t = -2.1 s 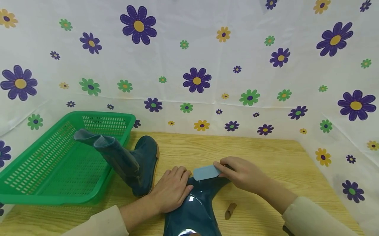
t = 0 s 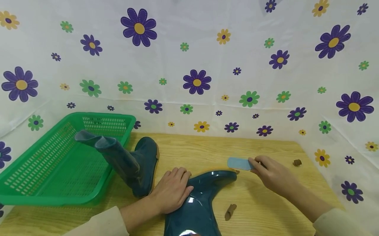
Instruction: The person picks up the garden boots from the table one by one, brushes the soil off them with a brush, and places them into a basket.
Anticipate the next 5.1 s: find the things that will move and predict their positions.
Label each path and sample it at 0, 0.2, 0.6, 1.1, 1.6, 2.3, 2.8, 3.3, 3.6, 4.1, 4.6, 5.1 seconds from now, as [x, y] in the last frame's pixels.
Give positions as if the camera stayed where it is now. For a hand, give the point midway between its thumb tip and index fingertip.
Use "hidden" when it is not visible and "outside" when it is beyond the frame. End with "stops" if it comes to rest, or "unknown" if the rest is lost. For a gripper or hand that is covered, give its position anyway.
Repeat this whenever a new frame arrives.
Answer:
dark teal rubber boot: [196, 205] [196, 205] [196, 206] [194, 196] [195, 192] stops
light blue brush: [242, 165] [239, 165] [241, 162] [248, 158] [248, 161] [230, 188] [224, 210] [214, 212] [202, 215] [218, 207] [198, 217] [214, 211]
left hand: [186, 176] [186, 176] [186, 176] [179, 162] [183, 157] [181, 176] [187, 189] stops
right hand: [240, 162] [237, 163] [239, 161] [246, 157] [245, 160] [229, 184] [222, 201] [214, 203] [203, 206] [217, 198] [201, 206] [213, 201]

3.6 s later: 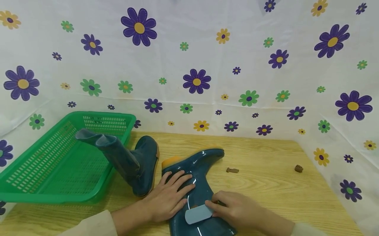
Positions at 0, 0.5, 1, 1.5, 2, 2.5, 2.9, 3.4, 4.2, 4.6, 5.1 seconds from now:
light blue brush: [201, 213] [218, 205] [198, 215] [213, 209] [191, 218] [201, 203] [195, 215] [206, 208] [208, 219] [212, 209] [208, 209]
brown soil piece: [196, 213] [196, 213] [195, 213] [194, 214] [191, 216] [187, 218] hidden hidden hidden hidden hidden
right hand: [202, 204] [216, 196] [200, 204] [212, 200] [193, 207] [201, 196] [195, 204] [208, 198] [210, 206] [213, 201] [210, 202]

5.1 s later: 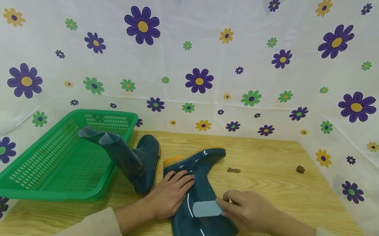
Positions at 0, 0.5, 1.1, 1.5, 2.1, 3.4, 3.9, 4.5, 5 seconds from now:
dark teal rubber boot: [198, 190] [198, 190] [198, 190] [198, 190] [198, 190] [197, 185] [200, 181] [206, 171] [206, 169]
light blue brush: [210, 208] [210, 211] [244, 178] [259, 184] [246, 170] [259, 173] stops
left hand: [186, 183] [186, 184] [185, 184] [186, 184] [186, 190] [191, 200] [191, 192] [196, 167] [195, 168]
right hand: [211, 202] [210, 203] [240, 177] [253, 182] [243, 171] [255, 173] stops

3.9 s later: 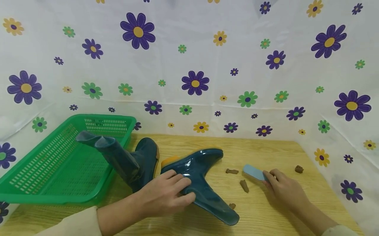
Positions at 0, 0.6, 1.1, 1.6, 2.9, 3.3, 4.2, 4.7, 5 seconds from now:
dark teal rubber boot: [195, 182] [201, 171] [203, 170] [199, 152] [169, 89] [126, 67] hidden hidden hidden
left hand: [187, 193] [191, 168] [191, 169] [188, 142] [145, 43] [95, 16] unknown
right hand: [253, 174] [253, 173] [255, 174] [254, 177] [260, 177] stops

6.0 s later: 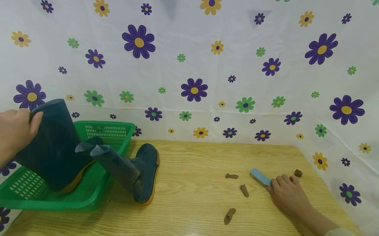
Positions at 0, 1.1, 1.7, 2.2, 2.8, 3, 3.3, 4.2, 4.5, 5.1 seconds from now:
dark teal rubber boot: [54, 151] [54, 157] [41, 148] stops
dark teal rubber boot: [126, 170] [126, 170] [126, 170] [132, 166] [123, 165] [126, 163] [136, 162] [165, 189] [164, 188] [165, 185]
left hand: [35, 117] [46, 122] [83, 144] [95, 141] [97, 138] [107, 131] [124, 129] [169, 146] [161, 151] [149, 138]

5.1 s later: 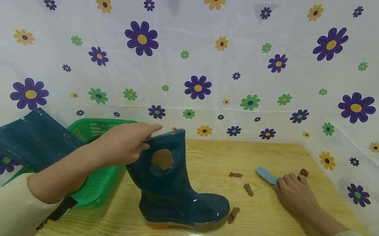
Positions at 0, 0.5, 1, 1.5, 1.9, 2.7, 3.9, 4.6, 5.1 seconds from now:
dark teal rubber boot: [169, 184] [167, 180] [158, 172] [154, 170] stops
light blue brush: [268, 177] [268, 177] [267, 175] [246, 173] [229, 162] [216, 159] [212, 157] [213, 156] [214, 154]
left hand: [152, 137] [142, 136] [130, 135] [125, 138] stops
right hand: [266, 182] [265, 181] [264, 178] [244, 173] [229, 164] [215, 162] [213, 160] stops

